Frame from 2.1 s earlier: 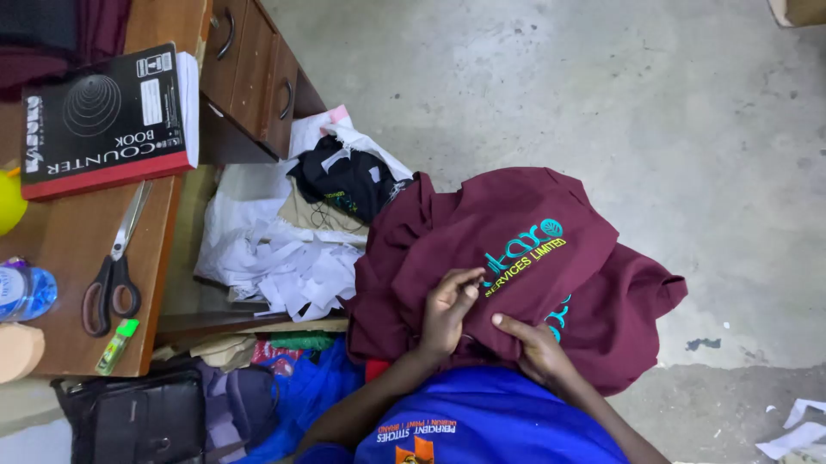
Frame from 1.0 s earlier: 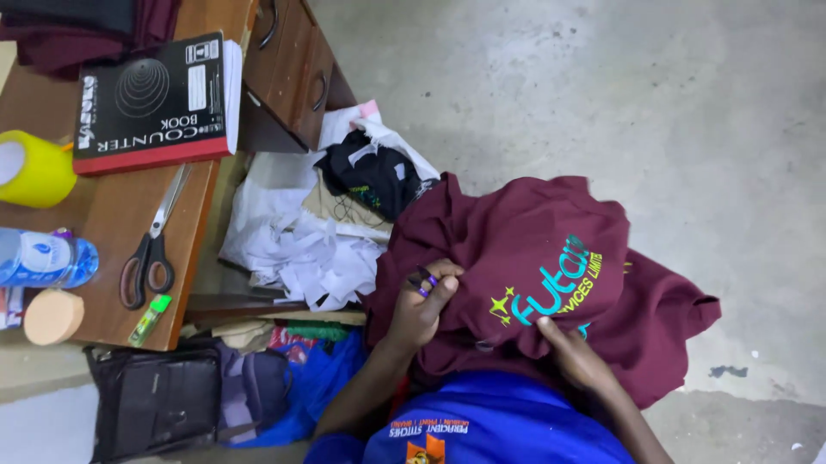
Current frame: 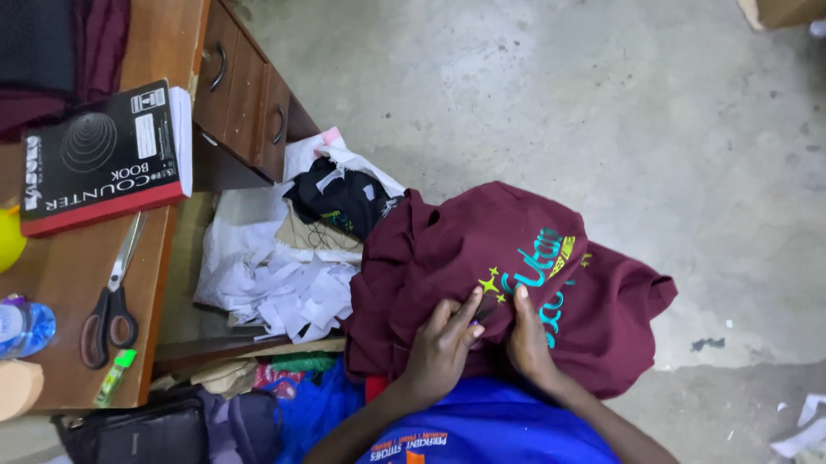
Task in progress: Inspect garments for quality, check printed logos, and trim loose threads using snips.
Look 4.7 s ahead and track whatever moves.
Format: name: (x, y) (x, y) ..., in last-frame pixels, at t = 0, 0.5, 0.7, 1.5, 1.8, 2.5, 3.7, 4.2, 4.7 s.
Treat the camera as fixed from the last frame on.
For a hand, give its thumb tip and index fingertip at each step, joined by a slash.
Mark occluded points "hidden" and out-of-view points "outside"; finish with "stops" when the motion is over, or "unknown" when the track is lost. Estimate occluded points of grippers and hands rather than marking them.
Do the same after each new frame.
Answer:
right hand: (513, 308)/(516, 286) (514, 299)/(502, 286) (509, 311)/(509, 286) (520, 292)/(508, 284) (518, 293)/(507, 286) (512, 307)/(504, 284) (509, 310)/(499, 299) (509, 309)/(503, 288) (507, 311)/(499, 290)

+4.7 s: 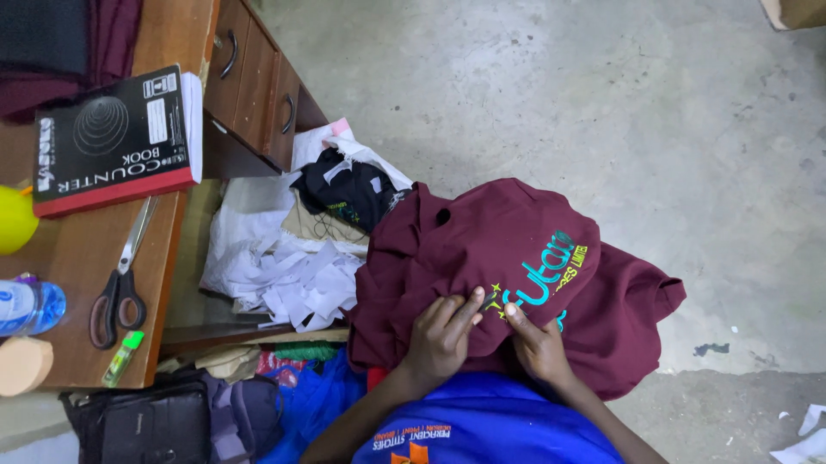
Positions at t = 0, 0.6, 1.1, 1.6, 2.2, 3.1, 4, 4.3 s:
purple thread snips: (479, 309) (471, 310) (473, 309) (409, 248) (424, 243) (431, 282) (495, 325) (496, 323)
left hand: (476, 315)/(480, 289) (469, 311)/(478, 289) (469, 312)/(476, 288) (428, 266)/(426, 246) (433, 257)/(450, 248) (430, 292)/(438, 260) (492, 331)/(502, 304) (493, 331)/(506, 304)
right hand: (512, 309)/(504, 287) (511, 312)/(506, 287) (510, 314)/(502, 297) (519, 316)/(506, 309) (496, 339)/(492, 315) (534, 304)/(531, 290) (526, 310)/(523, 306) (523, 310)/(516, 303)

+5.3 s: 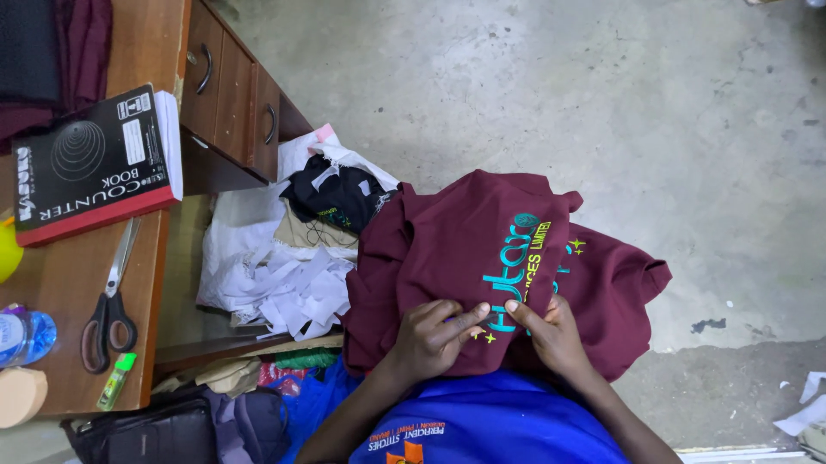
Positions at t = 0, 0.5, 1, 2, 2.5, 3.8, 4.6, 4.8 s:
purple thread snips: (480, 324) (467, 322) (473, 327) (479, 314) (480, 313) (459, 299) (463, 329) (481, 324)
left hand: (474, 328)/(485, 307) (473, 326)/(484, 302) (473, 326)/(483, 303) (475, 319)/(479, 292) (476, 320)/(480, 294) (468, 298)/(474, 266) (485, 342)/(472, 280) (484, 336)/(489, 302)
right hand: (512, 308)/(503, 299) (513, 307)/(506, 309) (513, 313)/(509, 319) (515, 323)/(512, 318) (511, 324)/(507, 318) (518, 321)/(509, 297) (498, 300)/(499, 293) (502, 302)/(498, 297)

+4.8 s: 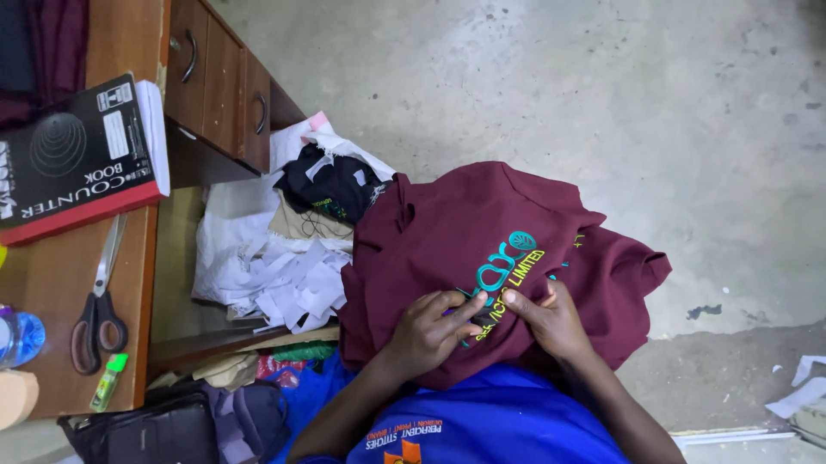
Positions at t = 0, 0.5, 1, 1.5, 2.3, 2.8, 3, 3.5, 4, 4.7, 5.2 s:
maroon embroidered garment: (493, 264) (489, 265) (507, 254) hidden hidden (476, 270) (463, 280) (462, 302) (509, 269) (491, 279) (485, 301)
purple thread snips: (479, 317) (474, 311) (484, 317) (484, 318) (479, 313) (480, 311) (458, 296) (382, 251) (516, 338) (482, 328) (433, 299)
left hand: (481, 329)/(488, 295) (476, 320)/(486, 293) (485, 329)/(491, 294) (485, 327)/(493, 294) (481, 320)/(489, 296) (482, 320)/(490, 298) (466, 301)/(459, 268) (415, 280)/(425, 263) (512, 349)/(555, 331) (500, 344)/(514, 335) (432, 303)/(454, 275)
right hand: (501, 295)/(497, 289) (505, 294)/(499, 298) (513, 292)/(505, 317) (514, 288)/(505, 322) (507, 289)/(500, 323) (508, 294)/(501, 323) (530, 302)/(522, 308) (501, 303)/(494, 303) (506, 259)/(503, 233) (631, 188)/(639, 174) (720, 156)/(748, 148)

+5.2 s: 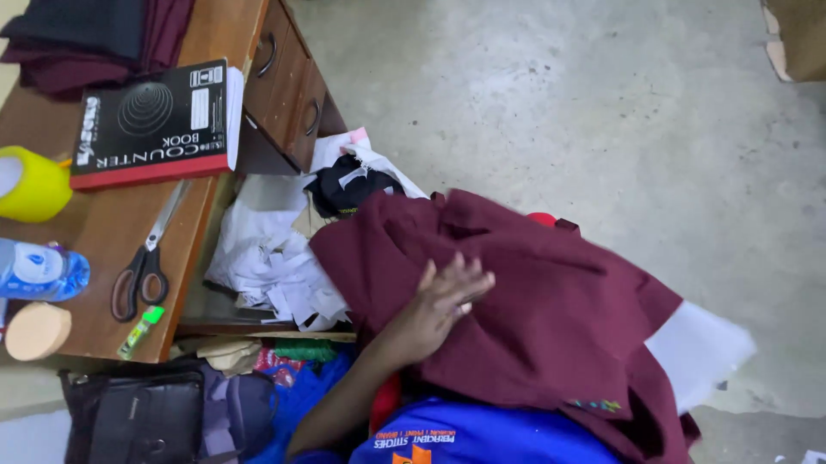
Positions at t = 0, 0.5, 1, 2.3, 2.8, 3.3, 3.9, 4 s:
maroon embroidered garment: (523, 309) (481, 306) (467, 324) (412, 277) stops
black embroidered garment: (348, 187) (348, 187) (348, 187) (569, 251) (598, 322) (555, 325) (490, 310) (485, 309)
purple thread snips: (461, 307) hidden hidden (597, 357) (527, 273) (530, 321) (533, 377) (501, 349)
left hand: (460, 311)/(484, 287) (486, 380)/(498, 375) (383, 310)/(399, 298) (585, 368)/(619, 355) (523, 273)/(534, 275) (388, 437)/(406, 448) (533, 387)/(553, 381) (490, 346)/(507, 341)
right hand: (742, 209)/(769, 206) (657, 307)/(661, 268) (463, 366)/(461, 317) (524, 360)/(533, 346) (605, 349)/(608, 346) (624, 322)/(606, 299) (569, 343)/(571, 377) (543, 389)/(557, 387)

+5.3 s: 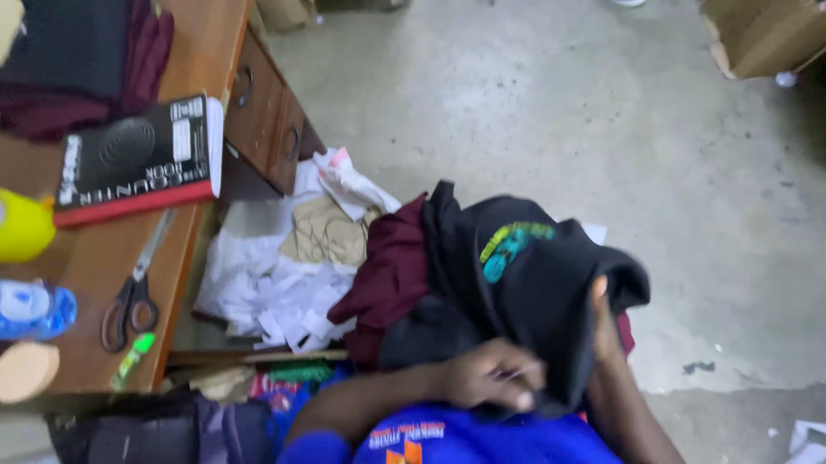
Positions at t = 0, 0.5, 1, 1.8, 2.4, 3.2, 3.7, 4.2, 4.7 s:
black embroidered garment: (516, 296) (527, 285) (523, 276) (529, 286) (526, 286) (527, 284) (529, 287) stops
purple thread snips: (511, 375) (480, 355) (446, 334) (490, 348) (489, 352) (492, 348) (492, 352) (491, 352) (485, 347)
left hand: (526, 412)/(530, 401) (545, 387)/(562, 392) (477, 354)/(481, 307) (482, 352)/(499, 327) (479, 353)/(498, 332) (484, 354)/(499, 331) (482, 354)/(499, 334) (484, 356)/(500, 339) (480, 352)/(491, 332)
right hand: (591, 292)/(570, 283) (529, 343)/(544, 337) (558, 328)/(538, 311) (555, 335)/(544, 312) (553, 337)/(542, 315) (553, 335)/(545, 312) (552, 336)/(544, 312) (547, 344)/(537, 320) (547, 342)/(535, 321)

